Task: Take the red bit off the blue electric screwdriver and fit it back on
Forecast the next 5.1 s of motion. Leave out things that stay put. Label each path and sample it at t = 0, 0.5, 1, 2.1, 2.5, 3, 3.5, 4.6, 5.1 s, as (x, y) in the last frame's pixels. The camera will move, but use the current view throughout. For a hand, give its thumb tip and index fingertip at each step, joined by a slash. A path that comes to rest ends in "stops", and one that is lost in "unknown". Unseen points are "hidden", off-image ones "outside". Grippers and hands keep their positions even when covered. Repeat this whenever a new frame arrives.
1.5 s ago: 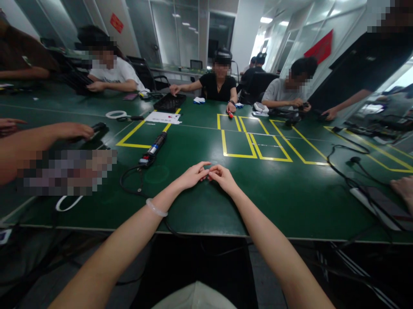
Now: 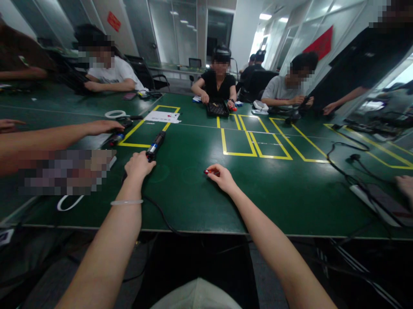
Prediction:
blue and black electric screwdriver: (154, 149) (180, 151) (208, 161) (209, 161) (187, 154) (159, 149) stops
left hand: (156, 162)/(147, 155) (183, 166)/(175, 159) (205, 178)/(203, 167) (207, 173)/(204, 163) (186, 167)/(181, 157) (160, 159)/(154, 152) (159, 160)/(154, 158) (207, 170)/(207, 167) (205, 169)/(206, 166)

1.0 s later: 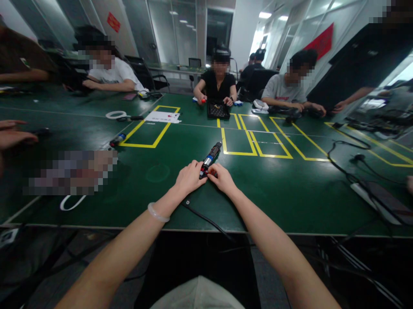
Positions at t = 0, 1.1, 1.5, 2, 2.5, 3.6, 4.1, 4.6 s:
blue and black electric screwdriver: (208, 160) (210, 161) (187, 154) (160, 149) stops
left hand: (206, 177)/(203, 166) (207, 172)/(204, 162) (187, 166)/(182, 156) (161, 159)/(155, 152) (160, 160)/(155, 158) (208, 169)/(208, 166) (206, 169)/(206, 165) (164, 160)/(153, 153)

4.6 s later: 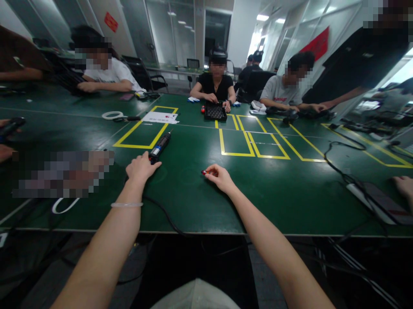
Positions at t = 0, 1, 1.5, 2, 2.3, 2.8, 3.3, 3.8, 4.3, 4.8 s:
blue and black electric screwdriver: (156, 151) (204, 162) (206, 163) (206, 162) (197, 160) (168, 150) (164, 150) stops
small red bit: (204, 173) (201, 174) (200, 175) hidden hidden hidden (162, 159) (196, 173) (201, 174) (201, 175)
left hand: (161, 161)/(149, 154) (200, 178)/(201, 163) (202, 180)/(202, 162) (202, 176)/(203, 162) (196, 172)/(195, 159) (169, 161)/(164, 151) (164, 162)/(161, 157) (197, 171)/(201, 167) (203, 178)/(207, 166) (202, 179)/(207, 165)

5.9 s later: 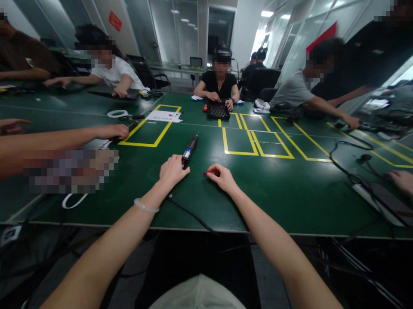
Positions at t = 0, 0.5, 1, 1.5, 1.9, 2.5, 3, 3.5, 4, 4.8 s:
blue and black electric screwdriver: (187, 154) (207, 161) (207, 160) (192, 155) (167, 150) (166, 149) (165, 150) (165, 150) (165, 150) (178, 152)
small red bit: (206, 173) (205, 173) hidden hidden hidden (163, 158) (184, 164) (207, 171) stops
left hand: (188, 167)/(183, 160) (207, 178)/(205, 161) (207, 173)/(205, 161) (193, 166)/(190, 154) (168, 159)/(164, 149) (167, 161)/(163, 158) (206, 165)/(209, 162) (208, 168)/(211, 162) (204, 169)/(207, 160) (181, 165)/(176, 156)

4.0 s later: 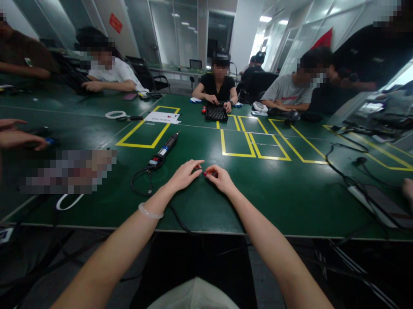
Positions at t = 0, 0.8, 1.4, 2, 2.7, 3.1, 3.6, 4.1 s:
blue and black electric screwdriver: (163, 152) (176, 154) (206, 164) (205, 163) (176, 154) (160, 151) stops
small red bit: (205, 173) (203, 174) (203, 175) hidden hidden hidden (159, 157) (199, 178)
left hand: (201, 171)/(204, 162) (178, 167)/(173, 158) (201, 180)/(203, 162) (203, 176)/(203, 161) (176, 164)/(174, 153) (162, 162)/(158, 150) (163, 158)/(161, 156) (204, 175)/(207, 165)

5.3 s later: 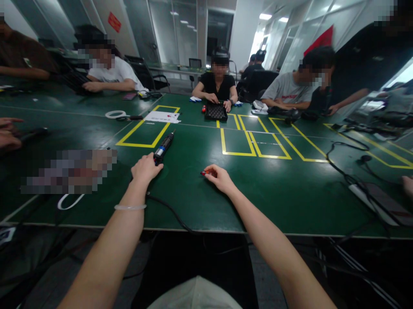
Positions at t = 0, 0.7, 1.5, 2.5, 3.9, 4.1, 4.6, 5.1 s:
blue and black electric screwdriver: (160, 152) (201, 160) (206, 162) (155, 151) (156, 149) (156, 149) (157, 149) (174, 152)
left hand: (163, 164)/(155, 157) (200, 175)/(196, 164) (203, 174)/(201, 165) (156, 160)/(150, 154) (205, 171)/(208, 163) (205, 173)/(208, 163) (160, 162)/(152, 149) (176, 167)/(173, 154)

